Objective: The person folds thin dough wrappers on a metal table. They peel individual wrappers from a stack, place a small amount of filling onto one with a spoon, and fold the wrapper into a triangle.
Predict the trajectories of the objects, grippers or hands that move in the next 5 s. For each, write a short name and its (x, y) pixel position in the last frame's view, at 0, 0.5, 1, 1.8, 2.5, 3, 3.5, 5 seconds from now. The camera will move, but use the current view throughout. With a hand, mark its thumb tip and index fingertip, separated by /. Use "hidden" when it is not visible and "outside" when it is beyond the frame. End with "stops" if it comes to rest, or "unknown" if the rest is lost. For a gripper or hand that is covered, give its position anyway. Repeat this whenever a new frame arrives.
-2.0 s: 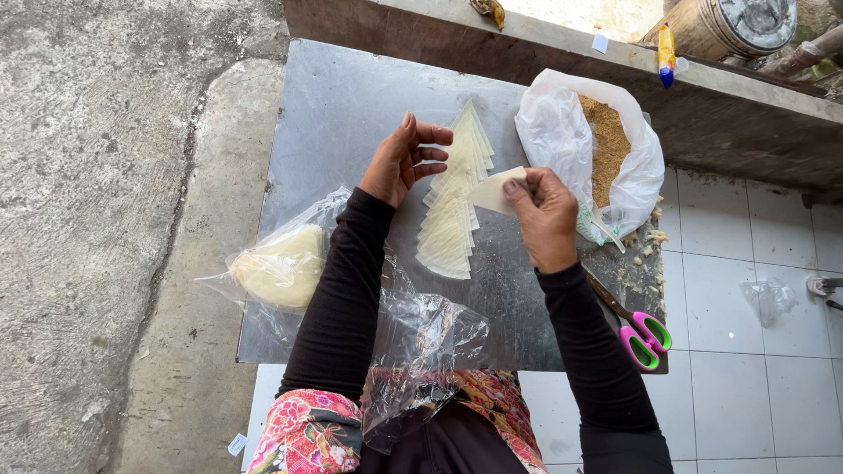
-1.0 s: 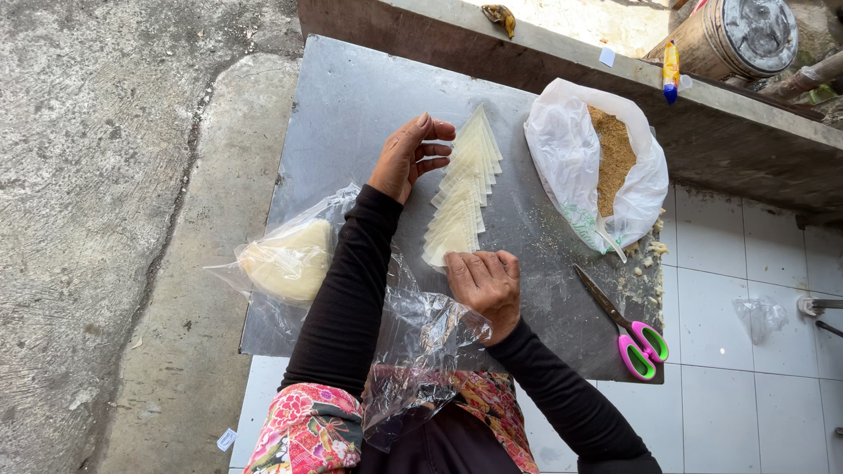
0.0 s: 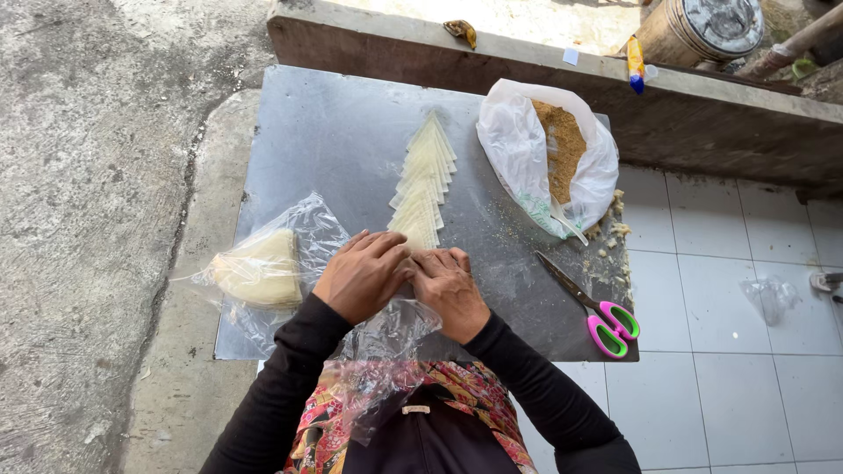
triangular dough wrapper: (416, 237) (418, 260) stops
right hand: (418, 289)/(409, 262) (487, 245)/(472, 228) (634, 254)/(627, 226) (622, 220)/(605, 191) (633, 234)/(612, 208) (623, 252)/(602, 232) (638, 248)/(617, 229) (434, 250)/(410, 232)

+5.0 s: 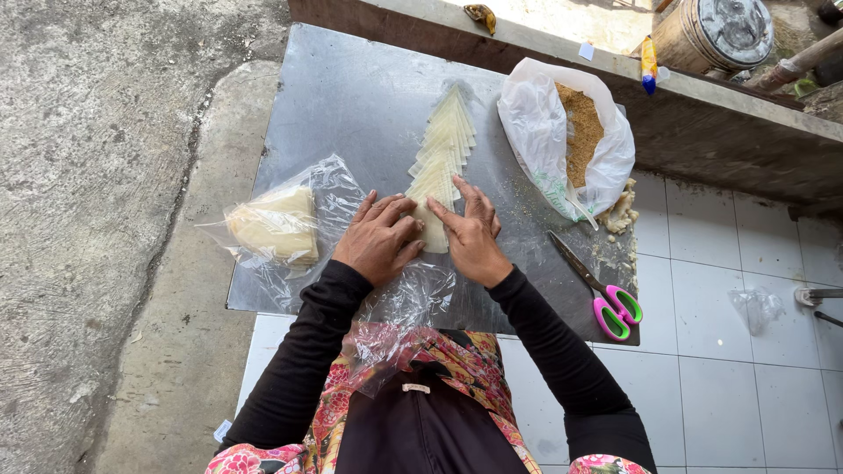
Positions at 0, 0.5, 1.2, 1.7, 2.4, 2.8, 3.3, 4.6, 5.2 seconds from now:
left hand: (421, 244)/(415, 228) (423, 243)/(414, 229) (424, 245)/(415, 231) (424, 243)/(414, 229) (432, 186)/(424, 170) (430, 186)/(421, 172) (429, 178)/(424, 169) (436, 160)/(431, 154) (438, 159)/(434, 154)
right hand: (445, 224)/(424, 204) (461, 217)/(441, 195) (471, 201)/(432, 190) (477, 189)/(436, 179) (486, 179)/(437, 182) (495, 165)/(439, 165) (497, 158)/(440, 151) (460, 148)/(442, 134) (464, 154)/(459, 123)

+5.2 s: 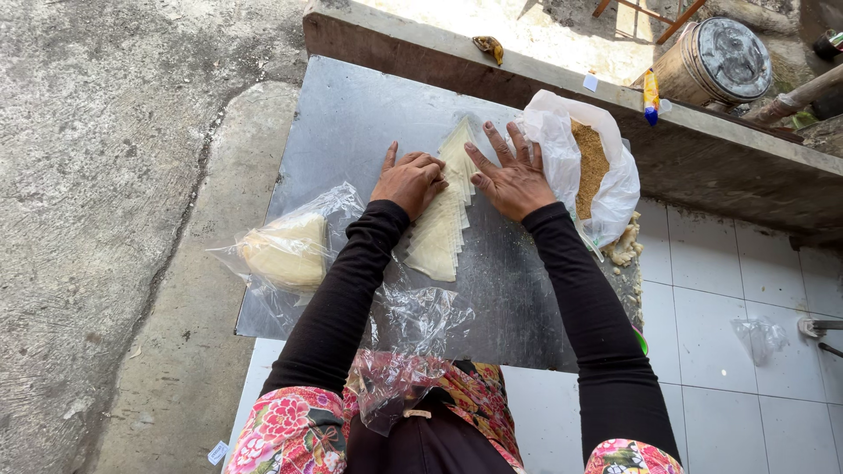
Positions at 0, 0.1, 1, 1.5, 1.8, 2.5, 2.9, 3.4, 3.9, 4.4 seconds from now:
crumpled clear plastic sheet: (412, 344) (412, 344) (412, 344) (412, 344) (412, 344) (412, 344) (412, 344) (412, 344) (357, 400) outside
left hand: (445, 182)/(441, 177) (444, 183)/(439, 177) (446, 182)/(436, 176) (445, 179)/(445, 157) (446, 180)/(444, 157) (447, 177)/(445, 156) (447, 178)/(445, 156) (443, 171)/(444, 149) (438, 190)/(435, 175) (397, 249)/(408, 234)
right hand: (471, 179)/(466, 147) (475, 192)/(463, 169) (467, 162)/(462, 140) (467, 147)/(462, 126) (464, 141)/(463, 119) (460, 147)/(463, 119) (460, 139)/(476, 116) (434, 321)/(424, 291) (371, 388)/(363, 349) (438, 301)/(442, 275)

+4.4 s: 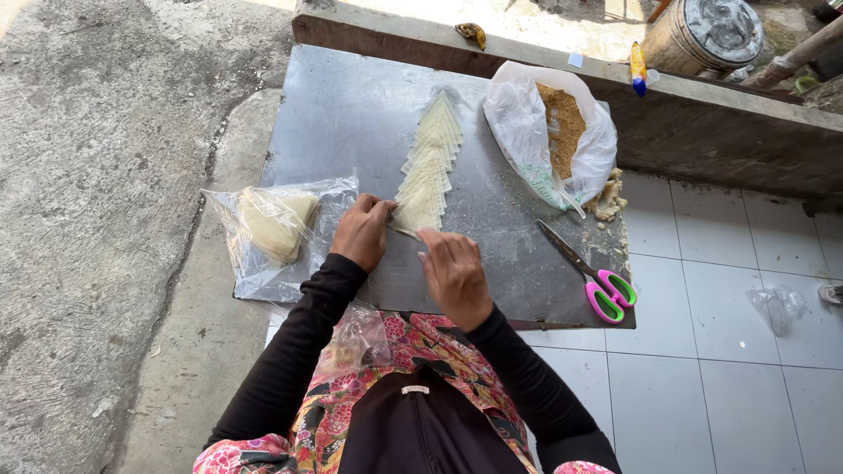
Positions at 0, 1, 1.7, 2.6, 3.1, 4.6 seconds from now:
triangular dough wrapper: (415, 219) (412, 203) (493, 215) (436, 264) stops
white plastic spoon: (568, 196) (568, 196) (568, 196) (568, 196) (571, 189) (562, 141)
left hand: (383, 218)/(392, 204) (401, 216)/(391, 205) (393, 209)/(383, 199) (422, 281)/(416, 264) stops
right hand: (419, 258)/(419, 230) (409, 236)/(410, 205) (496, 226)/(510, 211) (574, 196)/(583, 180) (568, 200)/(580, 193) (578, 146)/(577, 147)

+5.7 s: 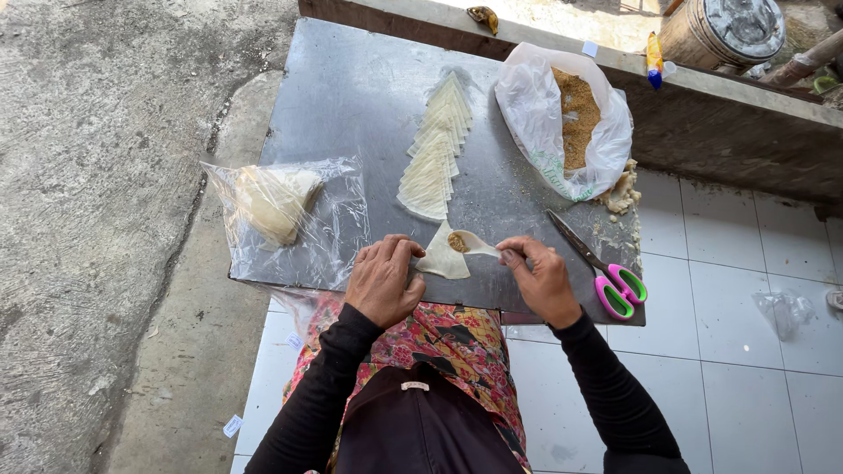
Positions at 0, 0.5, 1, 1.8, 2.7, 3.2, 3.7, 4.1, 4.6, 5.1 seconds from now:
white plastic spoon: (477, 245) (462, 254) (478, 247) (584, 132) (573, 171) stops
left hand: (415, 278)/(416, 255) (416, 273)/(418, 256) (419, 269)/(418, 256) (419, 268)/(417, 258) (420, 266)/(416, 256) (420, 265)/(417, 256) (413, 269)/(417, 254) (416, 265)/(413, 253) (423, 262)/(416, 256) (422, 259)/(421, 241)
right hand: (507, 251)/(503, 246) (497, 269)/(488, 257) (507, 257)/(505, 250) (602, 154)/(602, 146) (622, 102)/(626, 96) (620, 113)/(635, 96) (508, 250)/(510, 235) (467, 282)/(466, 266) stops

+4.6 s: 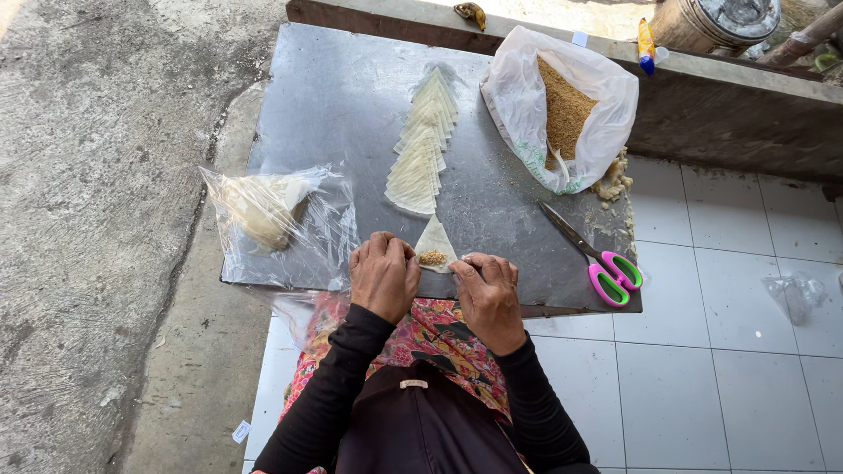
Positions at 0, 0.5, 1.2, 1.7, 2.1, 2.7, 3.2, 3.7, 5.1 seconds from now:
left hand: (415, 260)/(407, 255) (414, 258)/(411, 240) (424, 253)/(417, 237) (419, 258)/(418, 242) (430, 261)/(430, 242) (429, 264)/(429, 253) (430, 271)/(433, 261) (428, 273)/(432, 262) (430, 260)/(435, 247)
right hand: (456, 278)/(455, 264) (456, 278)/(455, 262) (455, 278)/(456, 262) (467, 268)/(458, 258) (458, 260)/(457, 249) (454, 260)/(455, 247) (448, 262)/(450, 246) (449, 272)/(445, 255) (451, 258)/(450, 249)

